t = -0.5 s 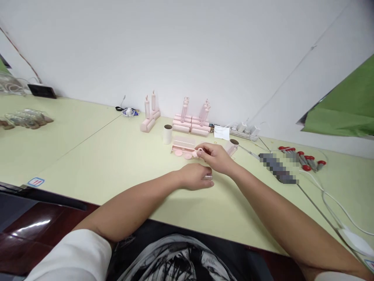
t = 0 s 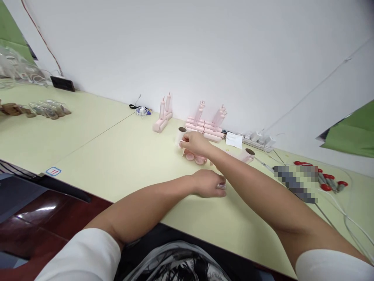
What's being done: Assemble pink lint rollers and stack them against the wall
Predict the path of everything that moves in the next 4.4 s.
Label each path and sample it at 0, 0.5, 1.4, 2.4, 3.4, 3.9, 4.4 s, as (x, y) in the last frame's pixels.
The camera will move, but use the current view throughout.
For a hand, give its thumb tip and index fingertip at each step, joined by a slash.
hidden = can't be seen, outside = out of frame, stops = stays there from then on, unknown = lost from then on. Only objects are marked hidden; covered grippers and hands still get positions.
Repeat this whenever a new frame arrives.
pink heart-loop handle cap: (182, 142) (177, 148) (184, 143) (180, 149) stops
clear handle tube: (221, 186) (220, 188) (170, 136) (176, 138) stops
pink lint roller frame: (160, 125) (160, 125) (160, 125) (160, 125) (160, 125) (160, 123) (203, 132)
clear handle tube: (162, 111) (162, 111) (162, 111) (162, 111) (162, 111) (160, 109) (190, 112)
pink heart-loop handle cap: (164, 100) (164, 100) (164, 100) (164, 100) (164, 100) (161, 99) (182, 97)
left hand: (226, 195)/(219, 190) (224, 198)/(219, 193) (170, 143)/(170, 135) (175, 141)/(175, 132) (160, 131)/(158, 128) (164, 119)/(158, 120) (199, 125)/(195, 126)
right hand: (182, 144)/(185, 146) (180, 149)/(183, 150) (187, 141)/(188, 145) (180, 148)/(182, 148) (185, 182)/(181, 176) (183, 182)/(180, 175) (211, 161)/(208, 145)

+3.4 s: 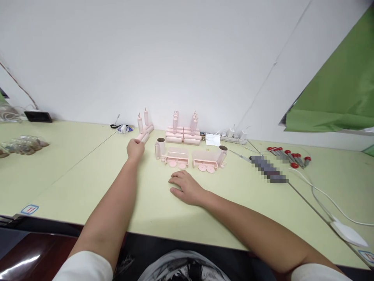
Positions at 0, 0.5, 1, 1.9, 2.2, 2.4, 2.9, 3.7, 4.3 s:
pink lint roller frame: (142, 138) (142, 137) (177, 140) (189, 157) (200, 163) (211, 168) (203, 166) (203, 198) (204, 197)
clear roller cover: hidden hidden (182, 145) (203, 173) hidden hidden hidden (214, 173) (214, 173)
white adhesive roll: hidden hidden (180, 144) (192, 161) (206, 168) (217, 170) (211, 170) (203, 185) (204, 184)
clear handle tube: (140, 126) (138, 125) (157, 126) (173, 149) (185, 158) (192, 165) (193, 185) (194, 217) (197, 217)
pink heart-loop handle cap: (139, 116) (138, 116) (144, 116) (162, 141) (172, 149) (180, 162) (182, 189) (185, 238) (191, 243)
left hand: (143, 145)/(141, 143) (145, 133)/(140, 134) (171, 134)/(168, 136) (184, 154)/(182, 156) (200, 163)/(196, 164) (200, 166)/(197, 160) (197, 168)/(197, 156) (199, 187)/(193, 180) (199, 187)/(197, 184)
right hand: (171, 189)/(168, 184) (170, 189)/(166, 183) (186, 165)/(185, 150) (209, 181)/(203, 168) (208, 175)/(201, 161) (209, 172)/(206, 164) (204, 177)/(203, 166) (202, 195)/(193, 175) (204, 194)/(191, 174)

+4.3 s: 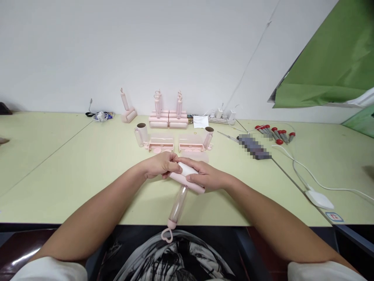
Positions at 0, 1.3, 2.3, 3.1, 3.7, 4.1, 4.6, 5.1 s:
pink lint roller frame: (187, 183) (176, 182) (171, 180) stops
white adhesive roll: (188, 169) (202, 152) (188, 163) (188, 163) (191, 157) (191, 161) (184, 148) (177, 138)
pink round end cap: hidden hidden (177, 159) (176, 159) (171, 153) (169, 153) (167, 152) (164, 152)
pink round end cap: hidden hidden hidden hidden hidden hidden (206, 161) (194, 175)
clear handle tube: (178, 205) (162, 199) (154, 193) stops
pink heart-loop handle cap: (168, 233) (147, 220) (138, 211) stops
left hand: (182, 173)/(180, 170) (173, 170)/(173, 166) (178, 157)/(180, 159) (175, 161)/(179, 157) (175, 153)/(177, 147) (181, 155)/(175, 161) (170, 153)/(170, 153) (167, 143)/(169, 147)
right hand: (188, 179)/(174, 160) (200, 152)/(201, 133) (186, 172)/(179, 154) (186, 170)/(182, 156) (188, 163)/(185, 150) (195, 150)/(186, 150) (202, 147)/(197, 146) (196, 174)/(191, 174)

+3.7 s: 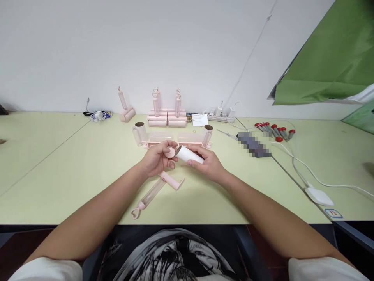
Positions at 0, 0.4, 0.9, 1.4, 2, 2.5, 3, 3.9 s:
white adhesive roll: (190, 155) (190, 159) (183, 146) (175, 136) (174, 134) (174, 135) (173, 132) (177, 136)
pink round end cap: (170, 152) (168, 152) (165, 151) (163, 151) (161, 150) (162, 150) (166, 153) (176, 160)
pink round end cap: hidden hidden (205, 160) (193, 173) (188, 174) (187, 173) hidden hidden
left hand: (173, 151)/(176, 146) (179, 153)/(174, 160) (169, 152)/(169, 152) (166, 142)/(167, 146) (165, 140)/(166, 145) (165, 141)/(166, 145) (169, 144)/(168, 146) (177, 148)/(175, 151)
right hand: (186, 162)/(184, 149) (194, 149)/(185, 149) (201, 146)/(196, 145) (196, 173)/(190, 173) (192, 173)/(189, 173) (189, 172)/(193, 175) (182, 170)/(175, 165) (181, 166)/(180, 169)

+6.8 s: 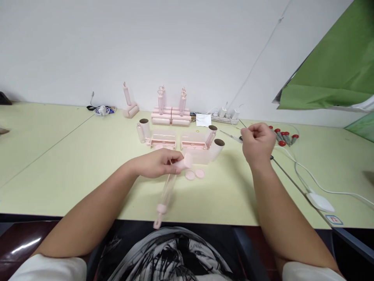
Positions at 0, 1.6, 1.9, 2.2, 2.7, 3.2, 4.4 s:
pink lint roller frame: (181, 164) (183, 170) (185, 172) (185, 172) (186, 178) (188, 165) (197, 163)
clear handle tube: (167, 190) (196, 173) (197, 175) (197, 176) (196, 180) (215, 147) (204, 155)
left hand: (180, 171)/(176, 171) (190, 169)/(193, 168) (190, 176)/(198, 173) (191, 176)/(199, 174) (191, 180)/(199, 179) (185, 167)/(189, 163) (184, 165)/(185, 167)
right hand: (243, 130)/(248, 133) (191, 184)/(187, 180) (192, 185)/(191, 186) (192, 185)/(196, 186) (195, 187)/(202, 185) (207, 158)/(211, 160) (211, 167)/(210, 164)

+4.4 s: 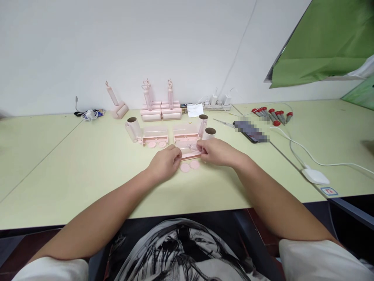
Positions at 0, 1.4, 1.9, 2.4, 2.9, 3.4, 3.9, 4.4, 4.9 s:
clear handle tube: (195, 147) (186, 160) (179, 142) (179, 157) (175, 151) (171, 146) (173, 148) (183, 140) (218, 136)
pink heart-loop handle cap: hidden hidden (198, 143) (187, 156) (189, 160) (208, 140) (212, 151) stops
left hand: (178, 159)/(180, 160) (187, 166)/(186, 158) (168, 140)/(166, 144) (183, 162)/(180, 159) (187, 169)/(181, 167) (175, 149)/(171, 153) (178, 152)/(175, 154) (171, 143)/(169, 141) (188, 163)/(187, 156)
right hand: (205, 157)/(203, 155) (190, 169)/(196, 168) (191, 143)/(201, 153) (181, 156)/(191, 167) (187, 165)/(198, 170) (203, 142)/(218, 150) (211, 156)/(223, 154) (210, 139)/(219, 142) (215, 136)/(216, 134)

